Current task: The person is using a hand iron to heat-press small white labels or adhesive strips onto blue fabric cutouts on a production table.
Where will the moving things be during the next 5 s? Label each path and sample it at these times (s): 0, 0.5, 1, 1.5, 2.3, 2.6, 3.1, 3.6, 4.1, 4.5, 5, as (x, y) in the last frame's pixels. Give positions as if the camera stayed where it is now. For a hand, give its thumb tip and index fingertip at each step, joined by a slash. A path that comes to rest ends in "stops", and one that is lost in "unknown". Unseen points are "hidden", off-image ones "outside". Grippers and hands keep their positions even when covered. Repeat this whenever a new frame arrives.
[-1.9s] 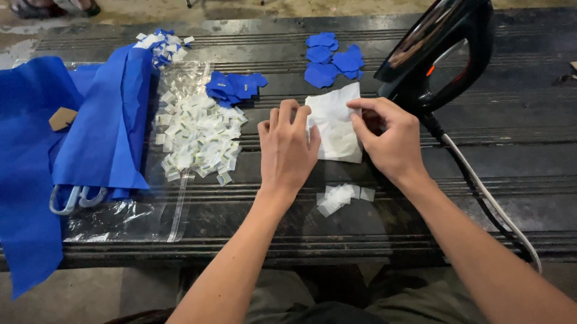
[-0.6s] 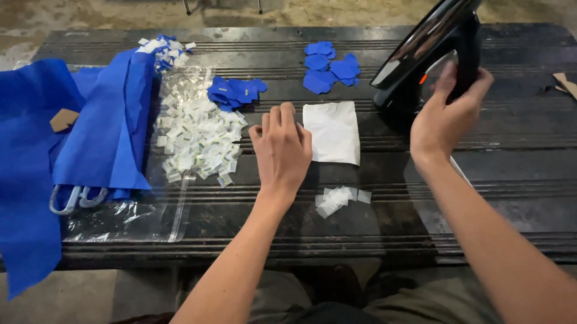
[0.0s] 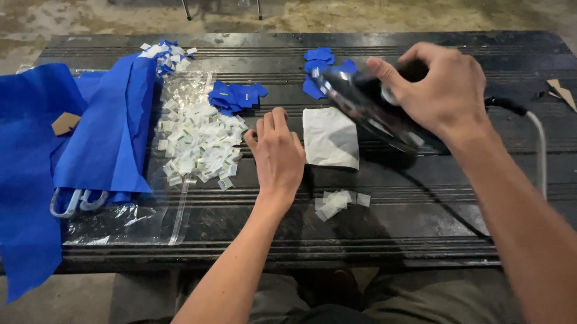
black clothes iron: (397, 110) (406, 137) (407, 137) (401, 99) (417, 70) stops
white paper sheet: (331, 138) (331, 138) (331, 138) (331, 138) (331, 138) (331, 138) (330, 134) (332, 128) (330, 112) (326, 111) (325, 110)
left hand: (289, 134)/(288, 120) (304, 127)/(292, 123) (308, 130)/(291, 119) (309, 131)/(291, 119) (307, 131)/(291, 121) (311, 128)/(297, 118) (345, 175)/(336, 128) (329, 153)/(329, 135) (314, 129)/(320, 120) (310, 127)/(315, 116) (306, 123)/(314, 111)
right hand: (370, 64)/(399, 74) (372, 104)/(402, 107) (373, 105)/(405, 109) (408, 47)/(423, 74) (466, 50)/(445, 68) (471, 57)/(449, 64) (372, 116)/(375, 116) (375, 125)/(374, 121) (359, 128)/(351, 127) (340, 136)/(336, 132) (337, 140)/(335, 133)

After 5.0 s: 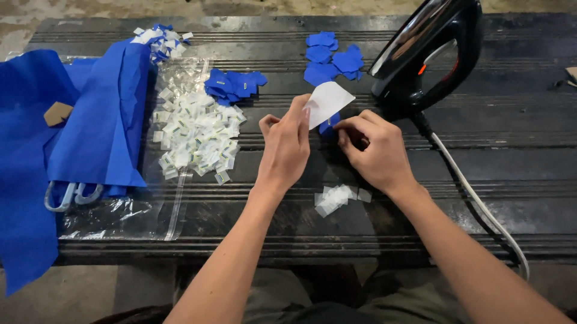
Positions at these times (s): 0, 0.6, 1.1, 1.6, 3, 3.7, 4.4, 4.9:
white paper sheet: (326, 103) (296, 114) (286, 120) stops
blue fabric cutout: (319, 74) (319, 74) (319, 74) (319, 74) (319, 74) (320, 88) (334, 116) (337, 116)
left hand: (306, 117)/(315, 103) (297, 123)/(301, 127) (299, 120)/(299, 122) (315, 125)/(312, 118) (241, 73)/(242, 76) (307, 120)/(303, 113) (323, 132)/(336, 125) (321, 134)/(329, 132)
right hand: (339, 134)/(337, 126) (331, 133)/(339, 132) (339, 125)/(342, 113) (336, 130)/(337, 117) (338, 126)/(335, 120) (322, 114)/(325, 91) (340, 126)/(348, 115) (342, 132)/(337, 125)

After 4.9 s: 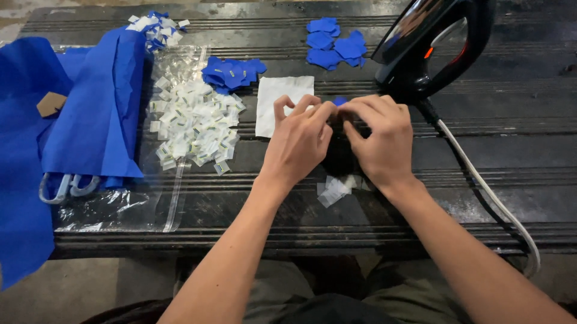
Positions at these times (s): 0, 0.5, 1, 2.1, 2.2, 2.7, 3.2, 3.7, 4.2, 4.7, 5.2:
left hand: (323, 121)/(331, 120) (321, 120)/(332, 122) (325, 121)/(333, 124) (239, 112)/(233, 95) (242, 113)/(236, 97) (239, 111)/(232, 89) (231, 101)/(231, 99) (296, 88)/(304, 83) (337, 106)/(343, 102) (347, 113)/(348, 84) (341, 107)/(336, 87)
right hand: (345, 119)/(340, 112) (351, 114)/(345, 111) (344, 113)/(344, 109) (357, 108)/(348, 104) (357, 108)/(347, 104) (358, 109)/(348, 103) (358, 109)/(347, 103) (351, 103)/(348, 99) (344, 102)/(343, 95) (350, 104)/(352, 90) (351, 102)/(353, 91)

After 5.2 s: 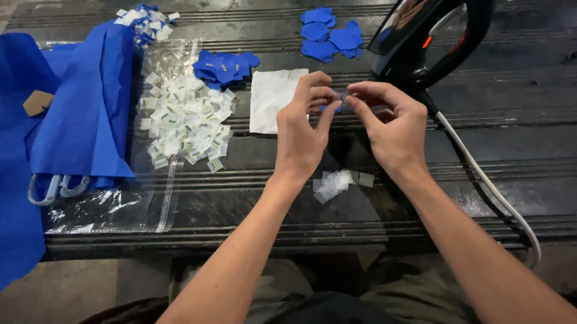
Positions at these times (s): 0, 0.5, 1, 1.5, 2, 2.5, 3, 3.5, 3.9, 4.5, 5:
small translucent white label: (341, 97) (334, 101) (333, 102) (336, 96) (329, 96) stops
left hand: (336, 101)/(330, 80) (327, 100)/(319, 80) (330, 101)/(317, 80) (318, 90)/(322, 80) (325, 104)/(322, 96) (323, 107)/(322, 94) (325, 111)/(322, 95) stops
right hand: (346, 95)/(348, 84) (331, 110)/(335, 91) (334, 108)/(336, 95) (339, 104)/(339, 92) (335, 102)/(331, 92) (335, 104)/(330, 92) (334, 104)/(330, 90) (333, 103)/(329, 89) (334, 104)/(330, 89) (336, 106)/(333, 85) (330, 107)/(329, 84)

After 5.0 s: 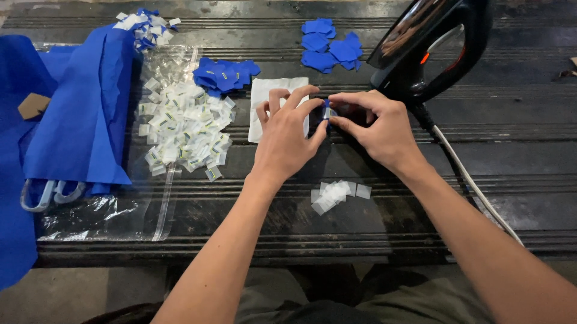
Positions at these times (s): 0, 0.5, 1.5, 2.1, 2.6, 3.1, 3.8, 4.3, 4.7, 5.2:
white paper sheet: (278, 109) (278, 109) (278, 109) (285, 110) (324, 101) (330, 115) (328, 116) stops
left hand: (325, 124)/(322, 106) (324, 124)/(323, 105) (319, 116)/(320, 98) (268, 109)/(259, 85) (305, 92)/(270, 60) (302, 97)/(280, 75) (303, 101)/(283, 82) (280, 98)/(277, 91) (280, 100)/(280, 97) (279, 101)/(279, 96)
right hand: (330, 119)/(329, 97) (330, 120)/(330, 95) (334, 120)/(338, 95) (343, 106)/(341, 98) (358, 91)/(363, 128) (357, 94)/(360, 109) (355, 94)/(361, 110) (386, 81)/(380, 106) (458, 46)/(485, 64) (472, 24)/(470, 31)

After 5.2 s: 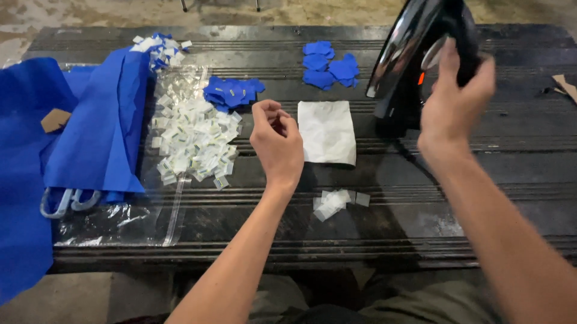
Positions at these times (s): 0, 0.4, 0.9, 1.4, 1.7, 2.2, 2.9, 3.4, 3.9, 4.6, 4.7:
black clothes iron: (421, 67) (399, 94) (408, 133) (407, 130) (410, 132) (410, 130) (407, 133) (415, 70) (418, 63) stops
left hand: (282, 116)/(282, 111) (279, 118)/(279, 112) (301, 119)/(287, 112) stops
right hand: (452, 49)/(452, 54) (391, 58)/(412, 82) (379, 97)/(413, 102) (374, 94)/(411, 100) (376, 96)/(412, 101) (375, 94)/(415, 107) (374, 101)/(410, 101) (442, 20)/(449, 58) (471, 40)/(447, 64) (474, 45)/(462, 54) (490, 50)/(496, 63)

